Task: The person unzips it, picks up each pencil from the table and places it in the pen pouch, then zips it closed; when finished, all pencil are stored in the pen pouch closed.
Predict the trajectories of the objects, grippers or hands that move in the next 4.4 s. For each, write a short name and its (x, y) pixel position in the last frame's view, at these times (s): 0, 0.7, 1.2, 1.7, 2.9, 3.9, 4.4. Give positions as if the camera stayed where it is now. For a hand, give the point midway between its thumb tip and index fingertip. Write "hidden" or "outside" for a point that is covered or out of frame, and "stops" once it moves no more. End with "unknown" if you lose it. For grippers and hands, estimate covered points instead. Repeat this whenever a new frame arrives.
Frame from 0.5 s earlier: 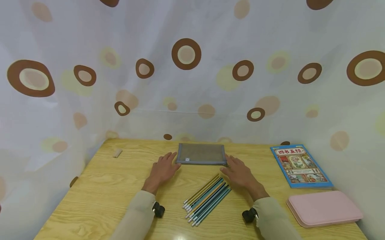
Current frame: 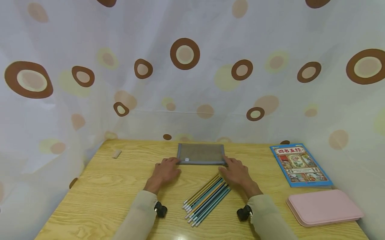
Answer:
gray mesh zipper pen pouch: (202, 154) (201, 158) (201, 159) (198, 162) (196, 160) (189, 160) (189, 161)
left hand: (185, 162) (183, 160) (183, 157) (179, 157) (206, 164) (216, 167) (214, 164)
right hand: (225, 159) (229, 161) (227, 165) (226, 166) (222, 162) (219, 165) (220, 166)

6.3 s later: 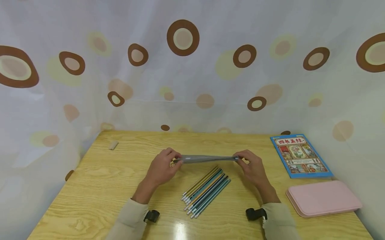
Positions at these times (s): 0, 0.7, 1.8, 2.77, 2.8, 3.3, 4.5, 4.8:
gray mesh zipper pen pouch: (206, 159) (204, 162) (185, 154) stops
teal pencil with eraser tip: (214, 199) (214, 199) (214, 199) (214, 199) (214, 199) (212, 200) (223, 203) (232, 204)
left hand: (187, 159) (193, 166) (190, 166) stops
right hand: (237, 157) (234, 159) (228, 173) (223, 175) (223, 175) (227, 176) (230, 183) (236, 183)

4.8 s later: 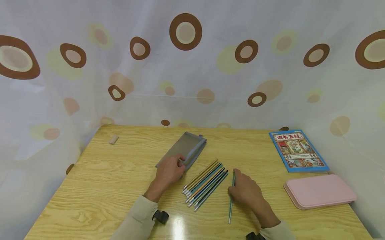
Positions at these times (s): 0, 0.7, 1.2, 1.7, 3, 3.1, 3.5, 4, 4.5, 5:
gray mesh zipper pen pouch: (184, 149) (184, 149) (184, 149) (184, 150) (192, 151) (192, 150) (192, 151) (192, 150) stops
teal pencil with eraser tip: (232, 197) (236, 197) (236, 186) (222, 173) (202, 157) (202, 157) hidden hidden hidden hidden
right hand: (236, 177) (237, 187) (237, 174) (226, 160) (209, 148) (209, 148) (208, 149) (212, 152) (221, 161) (224, 169)

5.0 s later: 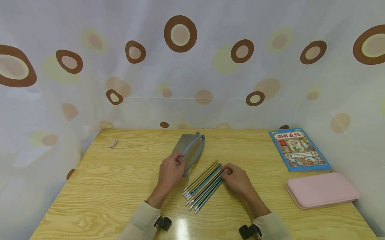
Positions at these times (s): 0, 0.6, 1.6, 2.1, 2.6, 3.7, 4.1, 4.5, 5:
teal pencil with eraser tip: (212, 195) (212, 194) (221, 199) (233, 200) (237, 198) (208, 162) (201, 159) (201, 159) (197, 162)
left hand: (189, 158) (190, 158) (190, 158) (190, 159) (190, 158) (191, 159) (193, 160) (194, 161) (196, 162)
right hand: (224, 170) (222, 177) (228, 178) (235, 182) (237, 186) (213, 151) (206, 150) (206, 149) (204, 147)

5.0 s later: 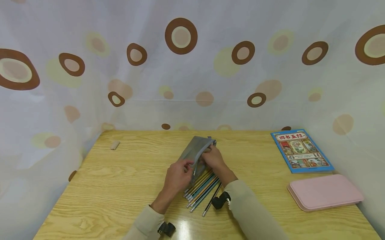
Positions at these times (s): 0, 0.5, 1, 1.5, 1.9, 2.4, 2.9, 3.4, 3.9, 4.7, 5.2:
black pencil with eraser tip: (214, 194) (214, 194) (214, 194) (214, 194) (214, 194) (216, 194) (216, 195) (227, 201) (233, 203) (236, 201) (239, 190)
right hand: (205, 148) (202, 152) (210, 155) (220, 168) (224, 177) (224, 181) (223, 184) (228, 183) (234, 182) (237, 190) (238, 183)

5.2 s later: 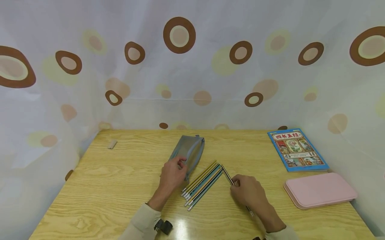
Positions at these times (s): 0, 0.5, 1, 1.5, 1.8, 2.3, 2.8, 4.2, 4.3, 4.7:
black pencil with eraser tip: (236, 189) (223, 175) (209, 164) (198, 159) (195, 159) hidden hidden hidden hidden hidden
right hand: (235, 181) (224, 163) (213, 154) (204, 148) (203, 147) (198, 149) (206, 154) (218, 176) stops

